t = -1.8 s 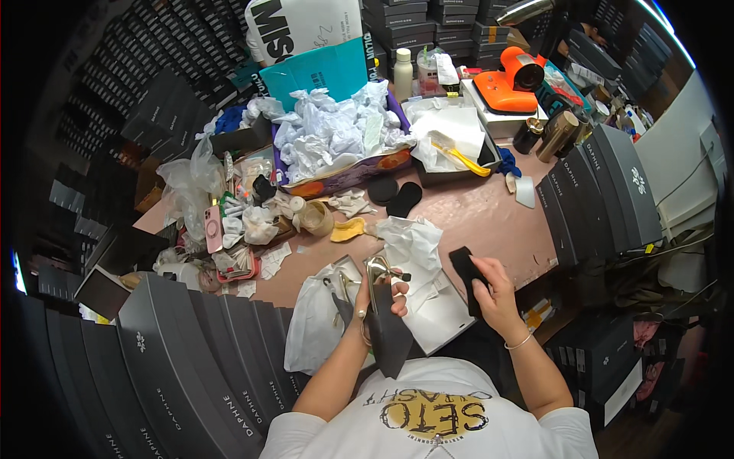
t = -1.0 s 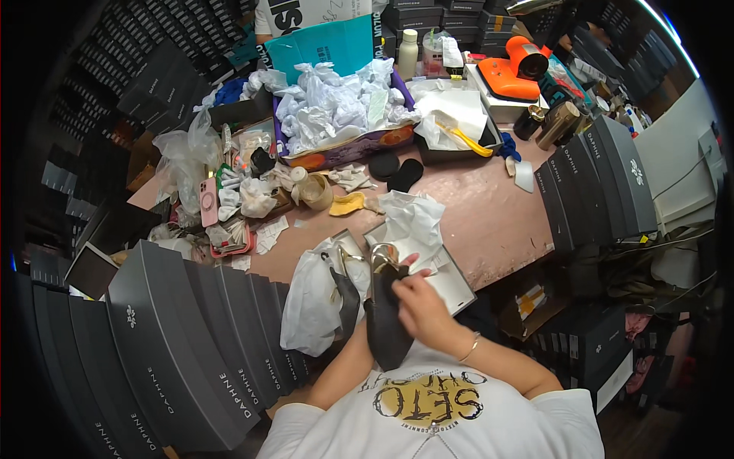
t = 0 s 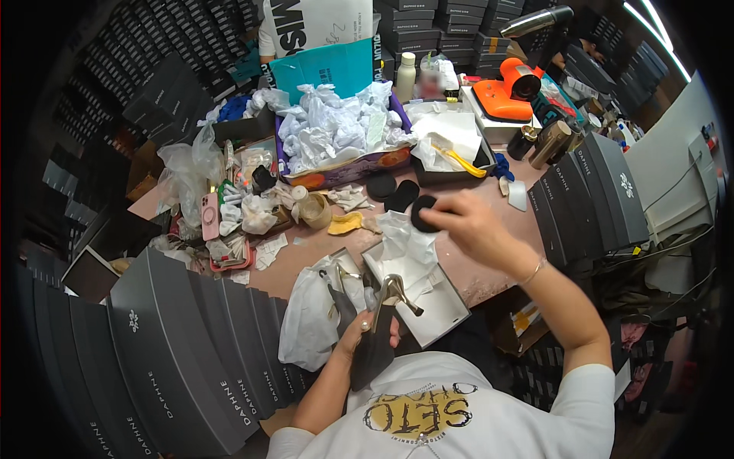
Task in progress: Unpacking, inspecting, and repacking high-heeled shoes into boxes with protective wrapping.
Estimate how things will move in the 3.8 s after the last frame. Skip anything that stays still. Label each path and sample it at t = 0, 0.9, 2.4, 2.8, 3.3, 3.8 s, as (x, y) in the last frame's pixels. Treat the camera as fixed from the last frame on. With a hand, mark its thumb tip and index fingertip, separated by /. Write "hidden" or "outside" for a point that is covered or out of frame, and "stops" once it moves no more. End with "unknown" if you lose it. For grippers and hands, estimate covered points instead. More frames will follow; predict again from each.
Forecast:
black high-heeled shoe with gold heel: (376, 335) (372, 319) (399, 315) (373, 316) (360, 315) (362, 311)
black oval sponge pad: (424, 213) (425, 250) (461, 211) stops
off-white wiping cloth: (349, 197) (349, 197) (349, 197) (343, 198) (345, 199) (362, 289)
left hand: (371, 317)/(392, 326) (355, 307)/(370, 290) (400, 296)/(393, 278) (365, 302)/(361, 289) (346, 299)/(351, 286) (373, 307)/(351, 276)
right hand: (444, 228)/(429, 218) (435, 264)/(432, 242) (395, 274)/(385, 256) (346, 198)/(346, 192) (354, 175)/(349, 180) (367, 290)/(363, 282)

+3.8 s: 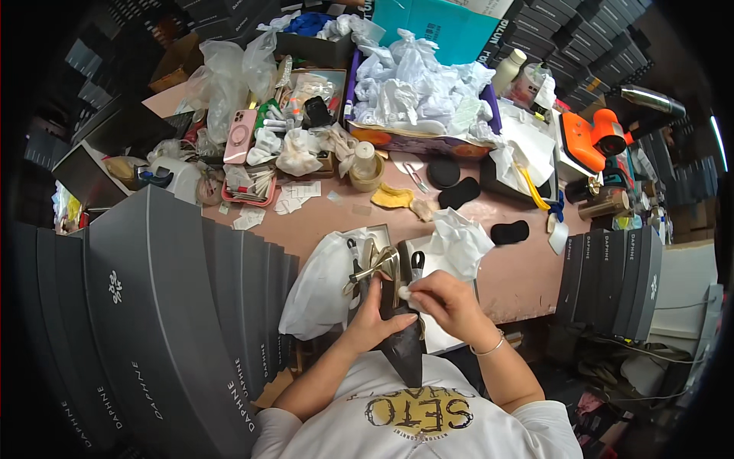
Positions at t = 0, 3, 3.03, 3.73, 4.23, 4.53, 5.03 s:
black high-heeled shoe with gold heel: (398, 316) (382, 335) (385, 336) (420, 349) (424, 345) (428, 338) (430, 336)
off-white wiping cloth: (411, 296) (410, 279) (418, 302) (447, 347) (449, 342) (474, 310) (455, 312)
left hand: (413, 317)/(395, 270) (394, 339)/(366, 286) (398, 340)/(370, 287) (435, 352)/(421, 293) (439, 349)/(424, 291) (446, 350)/(431, 295) (450, 347)/(434, 294)
right hand: (416, 299)/(415, 289) (398, 263)/(398, 258) (402, 279)/(402, 274) (435, 323)/(440, 319) (437, 323)/(441, 318) (466, 286)/(467, 280) (459, 298)/(459, 291)

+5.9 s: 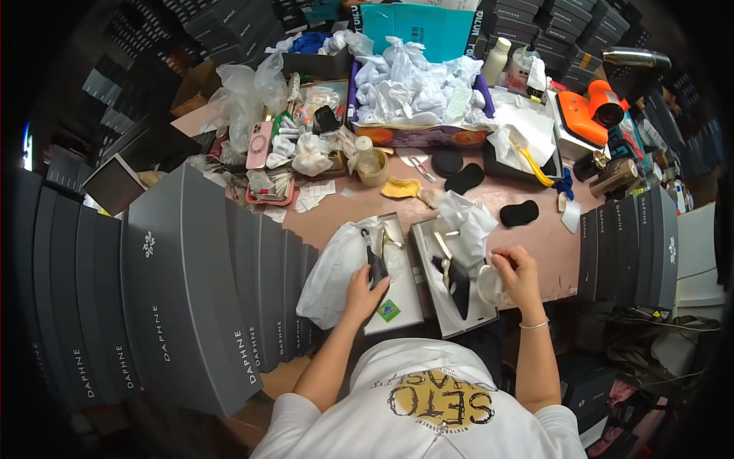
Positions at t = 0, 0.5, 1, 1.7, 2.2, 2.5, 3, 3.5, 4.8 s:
black high-heeled shoe with gold heel: (376, 264) (398, 283) (413, 334) (423, 329) (426, 333) (429, 336) (436, 327) (445, 338) (425, 342)
off-white wiping cloth: (492, 285) (442, 298) (443, 306) (437, 303) (433, 307) (432, 310) (469, 309) (484, 307) (448, 295)
left hand: (392, 281)/(370, 261) (405, 311)/(391, 284) (406, 316)/(402, 312) (427, 326)/(425, 303) (428, 334)/(429, 310) (426, 335)/(425, 312) (435, 343)/(422, 299) (437, 347)/(438, 304) (423, 332)/(425, 303)
right hand: (494, 258)/(494, 254) (441, 280)/(443, 274) (446, 286)/(446, 283) (437, 318)/(434, 308) (439, 315)/(433, 307) (439, 314)/(435, 307) (478, 285)/(479, 281) (490, 269)/(494, 266) (448, 268)/(450, 266)

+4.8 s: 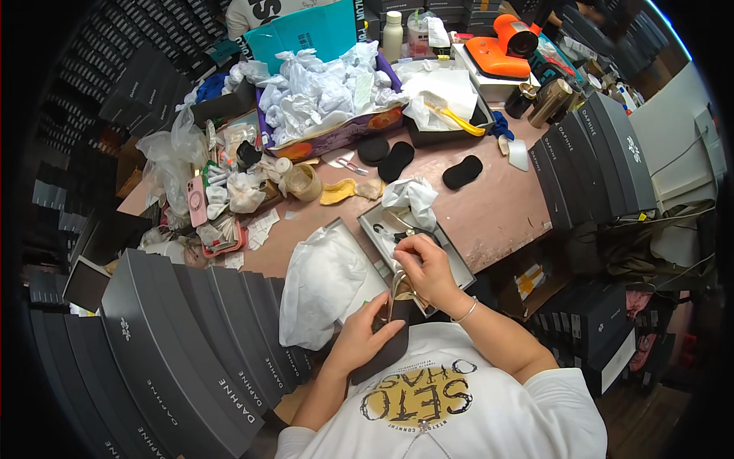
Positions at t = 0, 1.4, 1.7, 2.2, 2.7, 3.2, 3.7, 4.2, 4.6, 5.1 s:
black high-heeled shoe with gold heel: (385, 339) (344, 338) (346, 333) (352, 335) (339, 339) (349, 337) (339, 338) (410, 307) (475, 220) (494, 222)
off-white wiping cloth: (407, 281) (384, 270) (380, 251) (408, 254) (387, 310) (370, 313) (279, 202) (312, 208) stops
white fabric shoe bag: (412, 199) (412, 199) (412, 199) (412, 199) (412, 199) (412, 199) (412, 199) (412, 199) (409, 206) (387, 106)
left hand: (398, 325)/(391, 295) (327, 302)/(345, 284) (330, 299)/(348, 284) (336, 305)/(357, 290) (320, 314)/(340, 290) (334, 308)/(350, 287) (331, 320)/(334, 297) (386, 260)/(384, 239) (385, 201)/(380, 193) (291, 121)/(294, 135)
right hand: (396, 255)/(398, 252) (340, 317)/(338, 310) (346, 297)/(344, 291) (359, 284)/(352, 278) (367, 299)/(369, 293) (357, 307)/(362, 300) (272, 201)/(272, 183) (451, 322)/(424, 290) (506, 253)/(485, 244) (525, 258)/(494, 251)

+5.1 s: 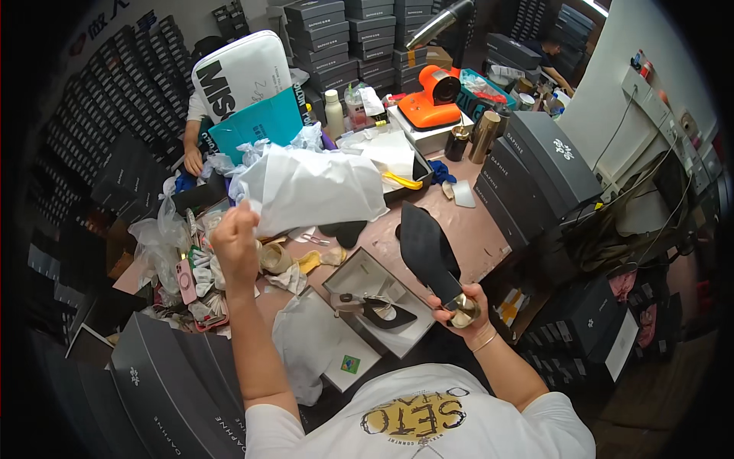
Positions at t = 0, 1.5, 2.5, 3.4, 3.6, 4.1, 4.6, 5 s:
black high-heeled shoe with gold heel: (381, 311) (381, 311) (388, 319) (342, 336) (369, 317) (360, 329) (370, 331) hidden
black high-heeled shoe with gold heel: (434, 262) hidden (430, 235) stops
white fabric shoe bag: (315, 189) (457, 237) (423, 227) stops
white fabric shoe bag: (303, 342) (303, 342) (303, 343) (300, 295) (311, 291) (314, 281) (325, 280) (353, 303)
left hand: (248, 213)/(253, 222) (365, 297)/(360, 283) (293, 304)/(294, 312) (297, 294)/(294, 285) (300, 306)/(296, 300) (312, 314)/(311, 307) (356, 331)/(354, 317) (417, 374)/(428, 360)
right hand: (467, 285)/(436, 286) (447, 267)/(445, 259) (409, 354)/(395, 347) (377, 361)/(362, 325) (387, 344)/(376, 313) (375, 315)/(364, 329) (366, 303)/(356, 298) (340, 313)/(336, 294)

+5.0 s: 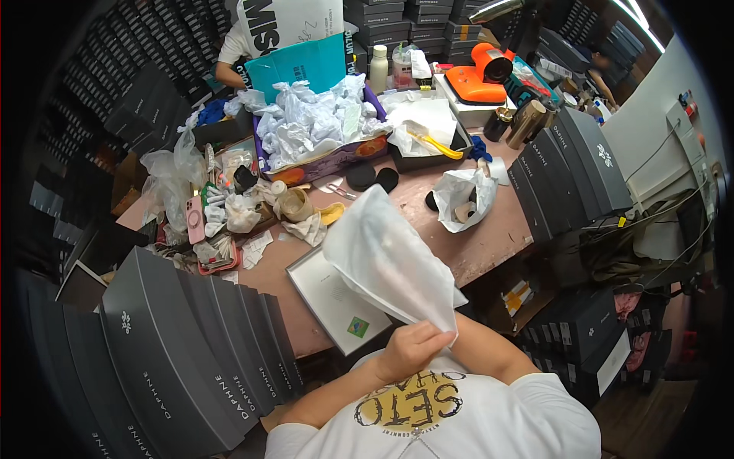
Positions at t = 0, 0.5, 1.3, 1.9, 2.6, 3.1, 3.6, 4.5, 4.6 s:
white fabric shoe bag: (464, 196) (464, 196) (464, 196) (464, 196) (464, 196) (480, 200) (439, 283) (393, 276) (393, 276)
white fabric shoe bag: (388, 262) (301, 275) (460, 295) (468, 258) (402, 294) (416, 289) hidden hidden hidden
gray shoebox lid: (336, 303) (336, 303) (336, 303) (336, 303) (336, 303) (336, 303) (336, 303) (316, 277) (315, 277)
white cardboard divider strip: hidden (400, 283) (400, 303) (414, 202) (369, 289) hidden hidden hidden hidden
left hand: (439, 348)/(455, 334) (309, 297)/(311, 286) (384, 315)/(390, 298) (389, 222)/(391, 216) (391, 289)/(387, 286) (412, 211)/(423, 222) (424, 271)/(426, 250) (359, 320)/(358, 316) (350, 328)/(354, 322)
right hand: (368, 271)/(366, 250) (366, 337)/(351, 311) (481, 306)/(467, 299) (474, 285)/(468, 266) (412, 311)/(414, 281) (505, 182)/(498, 170) (515, 279)/(482, 266) (397, 269)/(389, 253) (397, 267)/(390, 251)

